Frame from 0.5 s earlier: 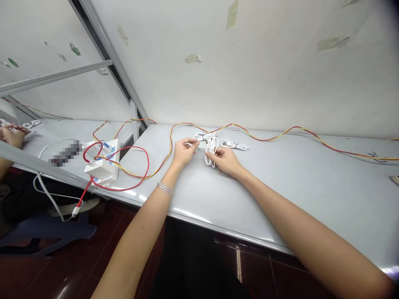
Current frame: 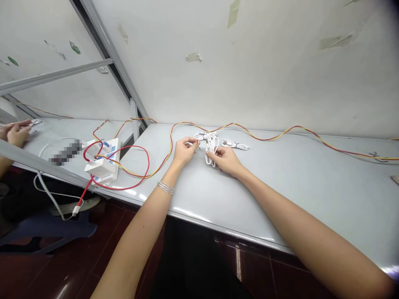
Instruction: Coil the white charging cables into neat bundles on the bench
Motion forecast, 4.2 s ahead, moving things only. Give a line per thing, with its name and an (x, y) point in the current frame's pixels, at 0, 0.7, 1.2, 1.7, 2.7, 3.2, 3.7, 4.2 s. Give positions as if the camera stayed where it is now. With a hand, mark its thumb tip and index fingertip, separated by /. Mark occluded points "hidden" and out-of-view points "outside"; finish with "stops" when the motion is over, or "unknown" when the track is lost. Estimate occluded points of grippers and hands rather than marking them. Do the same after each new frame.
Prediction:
coiled white charging cable: (211, 149) (212, 149) (212, 149) (211, 149) (211, 149) (211, 150) (209, 150) (201, 155)
left hand: (202, 141)/(198, 143) (201, 140)/(196, 143) (201, 140)/(197, 142) (201, 139)/(198, 142) (200, 140)/(197, 143) (201, 145)/(199, 147) (210, 147)/(204, 152) (208, 152)/(205, 157)
right hand: (204, 152)/(213, 160) (205, 152)/(214, 160) (205, 152)/(213, 160) (204, 152)/(213, 160) (204, 153)/(213, 160) (205, 153)/(213, 160) (204, 156)/(213, 161) (283, 175)/(285, 163)

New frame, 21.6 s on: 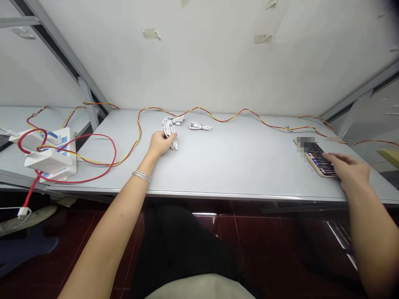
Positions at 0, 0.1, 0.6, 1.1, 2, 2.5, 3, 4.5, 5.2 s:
left hand: (176, 134)/(174, 141) (176, 134)/(174, 140) (176, 134)/(174, 141) (177, 135)/(175, 141) (177, 134)/(174, 141) (177, 134)/(174, 141) (180, 131)/(174, 137) (174, 123)/(172, 133) (171, 124)/(170, 131)
right hand: (319, 156)/(327, 154) (319, 155)/(326, 153) (312, 157)/(324, 157) (324, 167)/(327, 159) (321, 163)/(325, 157) unknown

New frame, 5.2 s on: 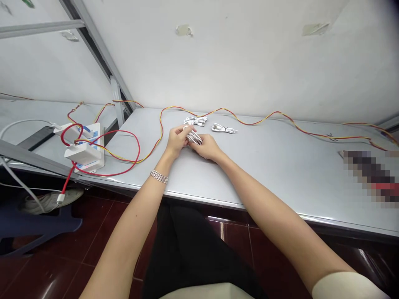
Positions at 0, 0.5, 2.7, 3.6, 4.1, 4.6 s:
coiled white charging cable: (194, 137) (195, 133) (195, 136) (199, 131) (192, 131) (192, 135)
right hand: (189, 144)/(191, 147) (192, 139)/(189, 145) (188, 142)/(197, 148) (194, 138)/(194, 140) (188, 138)/(191, 143) (193, 132)/(195, 140)

